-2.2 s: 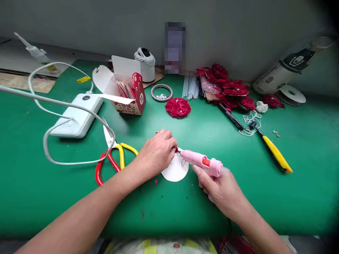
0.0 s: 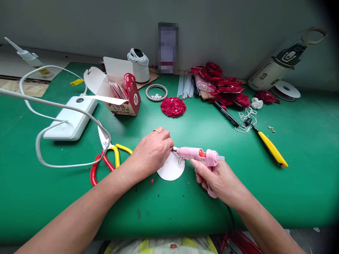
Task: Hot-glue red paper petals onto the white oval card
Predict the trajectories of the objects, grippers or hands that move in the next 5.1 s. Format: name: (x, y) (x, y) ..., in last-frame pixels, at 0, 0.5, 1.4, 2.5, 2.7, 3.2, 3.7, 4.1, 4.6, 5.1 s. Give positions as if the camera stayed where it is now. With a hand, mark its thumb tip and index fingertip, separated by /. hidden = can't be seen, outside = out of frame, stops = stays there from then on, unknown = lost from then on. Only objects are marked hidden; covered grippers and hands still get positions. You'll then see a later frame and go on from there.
left hand: (172, 146)/(170, 150) (172, 146)/(170, 149) (172, 145)/(169, 150) (172, 146)/(170, 150) (172, 146)/(170, 150) (172, 146)/(174, 148) (170, 145)/(171, 149) (170, 145)/(172, 149) (168, 145)/(175, 145) (168, 145)/(176, 144)
right hand: (191, 160)/(200, 181) (191, 161)/(199, 181) (190, 166)/(194, 180) (189, 163)/(185, 172) (189, 162)/(183, 166) (189, 162)/(188, 173) (194, 163)/(192, 173) (191, 161)/(191, 174) (194, 160)/(199, 177) (193, 158)/(194, 172)

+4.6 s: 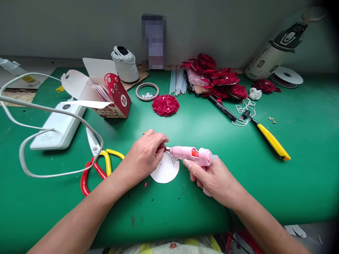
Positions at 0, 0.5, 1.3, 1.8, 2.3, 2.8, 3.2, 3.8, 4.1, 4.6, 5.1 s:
pink hot glue gun: (194, 155) (194, 153) (191, 164) (190, 160) (190, 160) (193, 156) (192, 158) (191, 155) (191, 155) (190, 157) (189, 160)
left hand: (160, 146)/(167, 146) (160, 147)/(168, 145) (161, 147)/(169, 142) (162, 147)/(170, 141) (162, 147)/(169, 141) stops
right hand: (185, 161)/(193, 179) (185, 159)/(188, 173) (184, 172)/(178, 168) (183, 168)/(179, 169) (183, 167)/(179, 167) (184, 164)/(177, 160) (183, 165)/(177, 162) (183, 164)/(181, 172) (183, 163)/(185, 175) (183, 165)/(174, 160) (181, 168)/(173, 159)

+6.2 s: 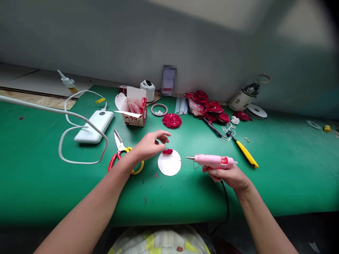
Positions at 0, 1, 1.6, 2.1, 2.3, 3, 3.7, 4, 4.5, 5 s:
pink hot glue gun: (217, 162) (209, 149) (197, 146) (205, 135) (204, 134) (198, 126) stops
red and white cardboard box: (134, 111) (134, 111) (134, 111) (134, 111) (134, 111) (134, 111) (139, 117) (138, 118) (137, 117) (135, 117)
left hand: (165, 146)/(171, 136) (166, 123)/(168, 124) (160, 126)/(162, 127) (160, 126)/(161, 128) (161, 127)/(162, 128) (158, 124)/(161, 127) (134, 108)/(135, 113) (135, 115)/(136, 118) (138, 116)/(138, 118) (139, 112)/(141, 116)
right hand: (210, 173)/(200, 163) (203, 161)/(191, 152) (191, 152)/(186, 145) (198, 138)/(198, 139) (197, 139)/(197, 140) (151, 98)/(144, 99) (144, 110)/(144, 106) unknown

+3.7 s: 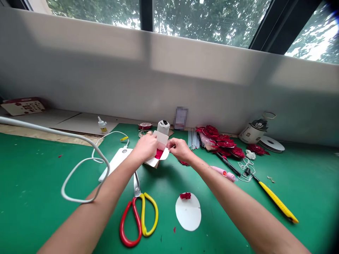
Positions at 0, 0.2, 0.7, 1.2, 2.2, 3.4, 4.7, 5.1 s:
red paper petal strip: hidden hidden hidden hidden hidden (183, 162) (190, 175) (190, 176)
left hand: (156, 146)/(156, 150) (156, 153)/(156, 155) (158, 153)/(157, 155) (159, 150)/(161, 153) (165, 156)/(164, 152) (186, 162)/(183, 163) (194, 175)/(186, 185) (192, 175)/(186, 182)

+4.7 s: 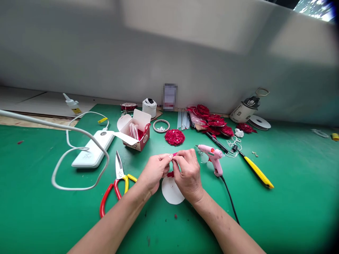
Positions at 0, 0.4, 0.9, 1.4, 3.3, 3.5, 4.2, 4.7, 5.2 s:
pink hot glue gun: (213, 154) (213, 154) (213, 153) (203, 165) (198, 165) (202, 162) (211, 155) (213, 157) (211, 177)
red paper petal strip: (174, 155) (174, 156) (176, 160) (171, 156) (172, 156) (172, 156) (170, 153) (170, 155) (165, 155)
left hand: (178, 155)/(170, 164) (176, 154)/(170, 163) (179, 158)/(179, 164) (172, 153)/(173, 160) (172, 156)/(175, 160) (172, 155)/(174, 161) (171, 153)/(170, 159) (169, 155)/(171, 157) (167, 152)/(172, 150)
right hand: (177, 159)/(171, 163) (183, 165)/(178, 161) (208, 159)/(208, 157) (198, 174)/(192, 166) (193, 173)/(190, 177) unknown

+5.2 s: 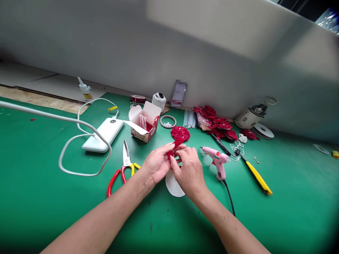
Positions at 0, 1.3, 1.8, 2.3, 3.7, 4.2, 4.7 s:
red paper petal strip: (173, 148) (180, 155) (180, 156) (179, 156) (181, 159) (183, 160) (181, 153)
left hand: (175, 145)/(180, 144) (179, 156)/(185, 164) (179, 155)/(185, 162) (178, 155)/(184, 160) (181, 158)/(187, 165) (187, 159)/(186, 166) (183, 150)/(183, 158)
right hand: (174, 157)/(173, 158) (183, 158)/(191, 162) (182, 158)/(191, 162) (183, 161)/(191, 165) (181, 161)/(192, 165) (182, 162)/(192, 166) (182, 155)/(185, 158)

